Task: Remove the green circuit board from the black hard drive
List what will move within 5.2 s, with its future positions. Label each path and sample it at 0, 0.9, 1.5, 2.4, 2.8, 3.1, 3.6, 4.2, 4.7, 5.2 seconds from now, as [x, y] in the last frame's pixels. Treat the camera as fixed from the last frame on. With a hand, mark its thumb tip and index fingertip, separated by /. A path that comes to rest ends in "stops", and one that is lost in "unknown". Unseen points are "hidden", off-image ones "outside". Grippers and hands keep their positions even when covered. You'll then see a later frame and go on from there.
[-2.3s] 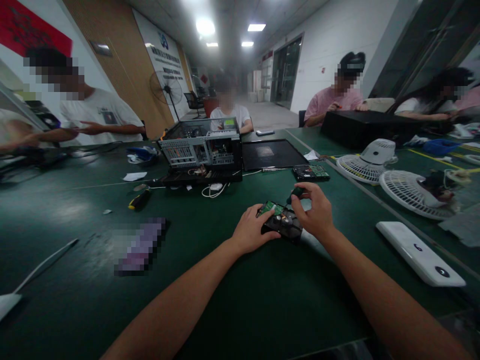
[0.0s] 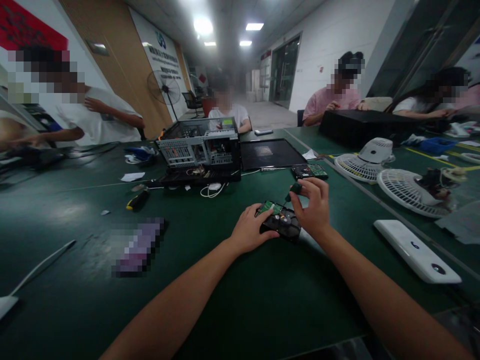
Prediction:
right hand: [293, 195]/[298, 181] [294, 194]/[293, 187] [293, 194]/[292, 189] [294, 195]/[290, 186] stops

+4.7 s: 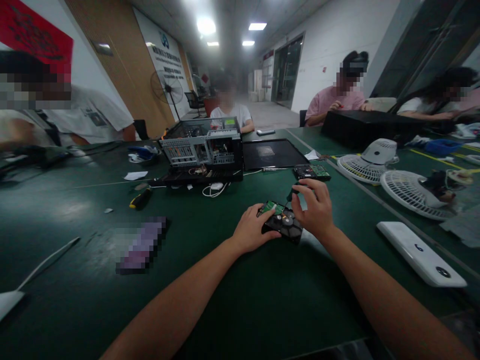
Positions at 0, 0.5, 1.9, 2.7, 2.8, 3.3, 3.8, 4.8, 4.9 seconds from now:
left hand: [279, 235]/[275, 210] [280, 235]/[275, 209] [256, 211]/[264, 206] stops

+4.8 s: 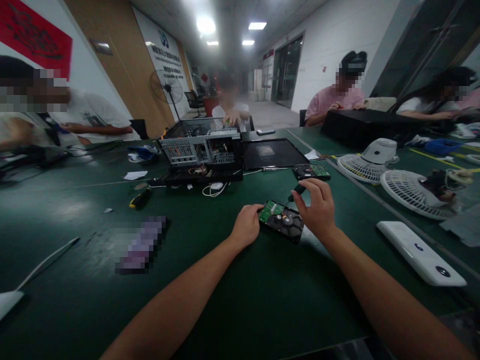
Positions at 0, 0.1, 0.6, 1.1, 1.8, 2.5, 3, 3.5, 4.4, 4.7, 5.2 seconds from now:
black hard drive with green circuit board: [282, 220] [282, 220] [282, 220] [282, 220] [282, 220] [281, 220] [281, 220] [281, 220] [282, 220] [282, 220] [274, 207]
dark green-handled screwdriver: [293, 196] [293, 196] [292, 194] [293, 195] [293, 195] [291, 195] [292, 195] [292, 194] [296, 195] [296, 189] [262, 207]
right hand: [295, 193]/[299, 180] [295, 193]/[298, 181] [295, 194]/[296, 180] [296, 194]/[297, 179] [296, 193]/[297, 180] [295, 194]/[296, 179] [295, 194]/[296, 181] [296, 194]/[297, 179] [297, 192]/[301, 179] [300, 189]/[310, 183] [272, 212]/[276, 206]

